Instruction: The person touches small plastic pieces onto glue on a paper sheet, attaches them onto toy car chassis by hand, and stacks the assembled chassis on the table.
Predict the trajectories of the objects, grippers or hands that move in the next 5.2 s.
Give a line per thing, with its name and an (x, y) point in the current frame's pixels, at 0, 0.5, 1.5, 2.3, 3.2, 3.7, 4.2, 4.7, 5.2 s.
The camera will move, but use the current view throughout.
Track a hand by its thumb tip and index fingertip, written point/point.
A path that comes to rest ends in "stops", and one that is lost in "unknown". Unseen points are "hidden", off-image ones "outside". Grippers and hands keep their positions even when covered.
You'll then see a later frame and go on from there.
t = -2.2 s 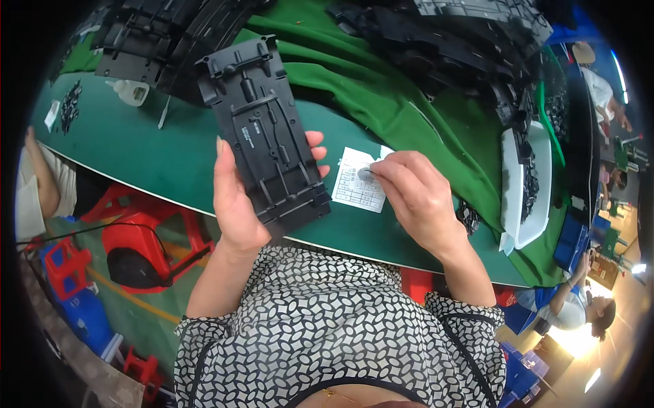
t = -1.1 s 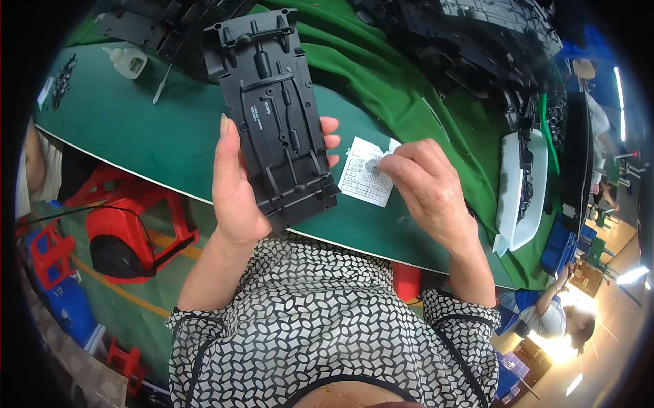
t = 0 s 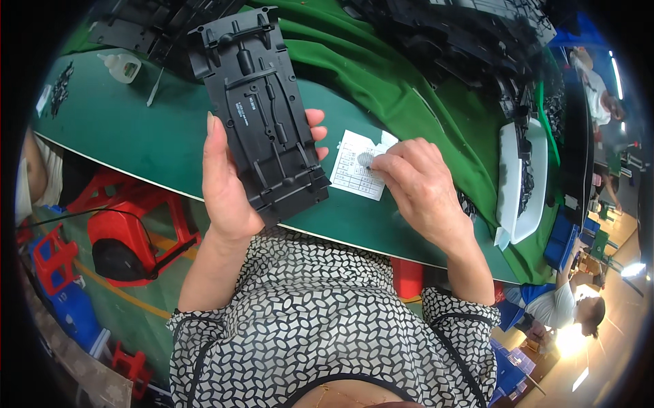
black toy car chassis: (262, 115) (262, 115) hidden (284, 116) (322, 116) (330, 117) (302, 117) (272, 110) (270, 103)
small black plastic piece: (369, 167) (377, 158) (373, 163) (370, 202) (318, 235) (317, 239) (311, 243) (291, 225) hidden
right hand: (387, 172)/(383, 163) (387, 162)/(398, 162) (385, 165)/(395, 167) (378, 209)/(387, 204) (336, 241)/(332, 234) (340, 246)/(331, 239) (335, 251)/(332, 240) (308, 229)/(299, 244) (359, 239)/(356, 239)

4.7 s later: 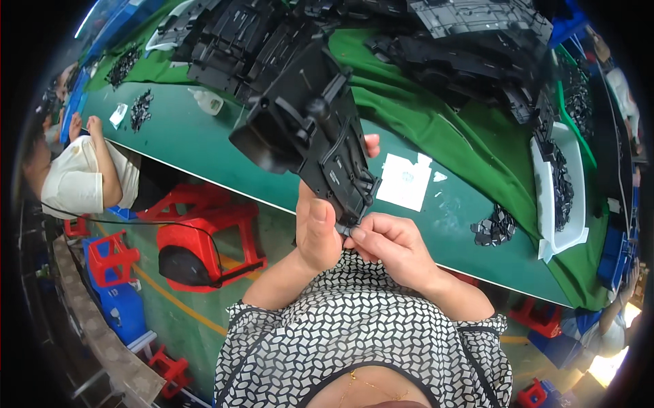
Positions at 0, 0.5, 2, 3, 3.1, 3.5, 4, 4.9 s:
black toy car chassis: (322, 138) (323, 136) (294, 67) stops
small white glue bottle: (207, 101) (207, 101) (207, 101) (202, 107) (202, 109) (232, 153) (358, 182) (364, 179)
left hand: (315, 208)/(346, 132) (301, 144)/(347, 125) (441, 86)/(455, 67) (210, 109)/(198, 105) (212, 111)/(204, 108) (237, 160)/(230, 138) (343, 191)/(353, 169) (343, 191)/(354, 168)
right hand: (356, 233)/(349, 247) (401, 246)/(398, 247) (424, 244)/(427, 243) unknown

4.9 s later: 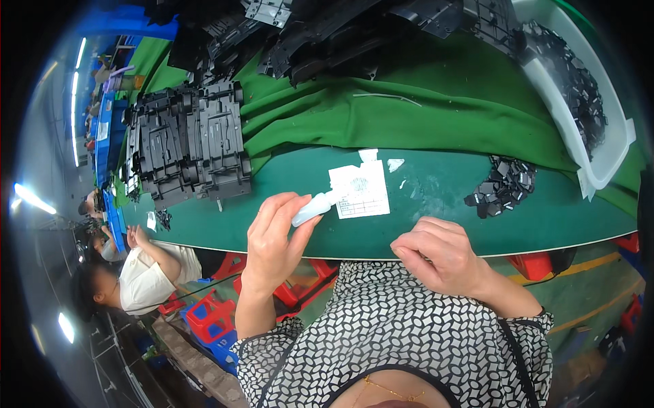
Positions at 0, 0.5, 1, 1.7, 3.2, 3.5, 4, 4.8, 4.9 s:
small white glue bottle: (315, 207) (316, 207) (315, 207) (303, 200) (195, 206) stops
black toy car chassis: (268, 10) (268, 10) (268, 10) (268, 10) (268, 10) (268, 10) outside (262, 198) (268, 202)
small black plastic piece: hidden hidden hidden hidden hidden hidden (513, 165) (409, 177) (408, 182)
left hand: (313, 220)/(304, 200) (314, 219)/(306, 200) (313, 219)/(305, 199) (309, 215)/(306, 184) (198, 227)/(187, 224) (259, 38)/(242, 19) outside (233, 216)/(273, 172) (239, 219)/(277, 177)
right hand: (398, 251)/(403, 246) (398, 251)/(404, 246) (397, 252)/(403, 246) (404, 248)/(407, 245) (510, 178)/(515, 171) (525, 166)/(529, 163) (521, 173)/(521, 157) (420, 183)/(412, 159) (417, 188)/(410, 163)

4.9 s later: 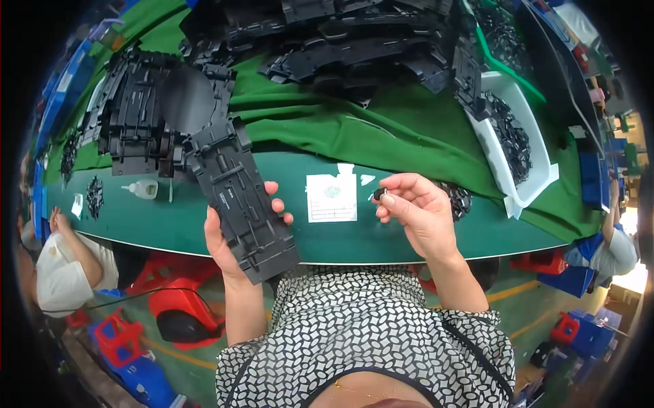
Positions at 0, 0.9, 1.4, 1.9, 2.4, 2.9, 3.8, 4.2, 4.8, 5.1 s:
small black plastic piece: (379, 194) (339, 192) (339, 188) (340, 191) (334, 194) (352, 190) (348, 184) (345, 186) (347, 181) (350, 198)
left hand: (203, 210)/(253, 173) (210, 220)/(260, 181) (212, 217)/(266, 179) (213, 216)/(267, 178) (213, 216)/(263, 179) (202, 209)/(250, 173) (203, 203)/(256, 166) stops
right hand: (388, 199)/(382, 179) (363, 201)/(345, 190) (354, 190)/(349, 183) (356, 193)/(351, 188) (359, 208)/(345, 194) (360, 184)/(364, 187) (363, 190)/(362, 188) (359, 191)/(362, 190) (357, 189)/(361, 188) (358, 193)/(361, 195)

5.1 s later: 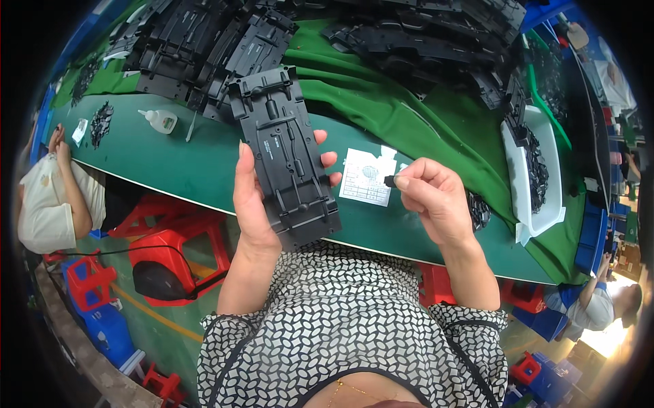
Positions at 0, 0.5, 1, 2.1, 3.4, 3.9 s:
black toy car chassis: (286, 157) (293, 159) (292, 163) (301, 164) (261, 202) (268, 193)
small black plastic piece: (389, 182) (368, 216) (349, 226) (349, 226) (340, 238) (339, 236)
left hand: (237, 145)/(304, 125) (237, 147)/(310, 124) (235, 156)/(320, 130) (242, 168)/(329, 137) (199, 295)/(336, 198) (221, 260)/(335, 188)
right hand: (399, 179)/(401, 182) (383, 220)/(382, 217) (370, 239)/(364, 230) (369, 244)/(358, 230) (348, 241)/(340, 257) (349, 237)/(340, 252)

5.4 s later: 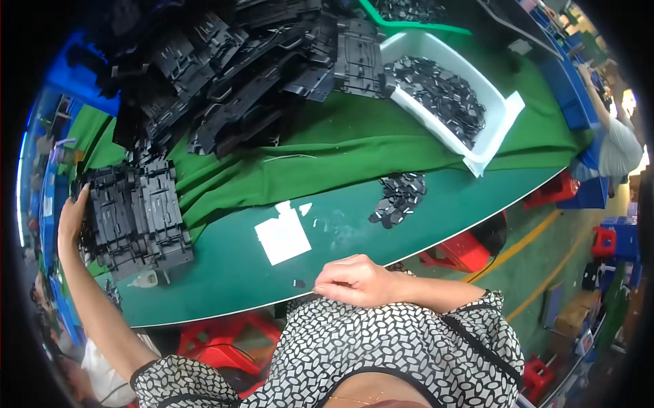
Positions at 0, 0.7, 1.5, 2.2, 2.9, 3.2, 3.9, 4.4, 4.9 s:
black toy car chassis: (82, 204) (80, 221) stops
black toy car chassis: (245, 97) (253, 85) (216, 91) (241, 210) (215, 272) (223, 264) (204, 271) (207, 273) (213, 269)
left hand: (83, 187)/(71, 196) (240, 125)/(226, 101) (191, 129)/(189, 122) (220, 265)/(221, 249) (177, 295)/(205, 243) (187, 287)/(218, 239) (174, 293)/(197, 241) (178, 289)/(200, 240) (192, 278)/(220, 239)
right hand: (321, 292)/(320, 289) (329, 273)/(334, 270) (327, 275)/(332, 272) (299, 269)/(290, 271) (397, 207)/(395, 200) (398, 187)/(398, 176) (414, 182)/(406, 171) (323, 277)/(311, 275) (314, 276)/(306, 277)

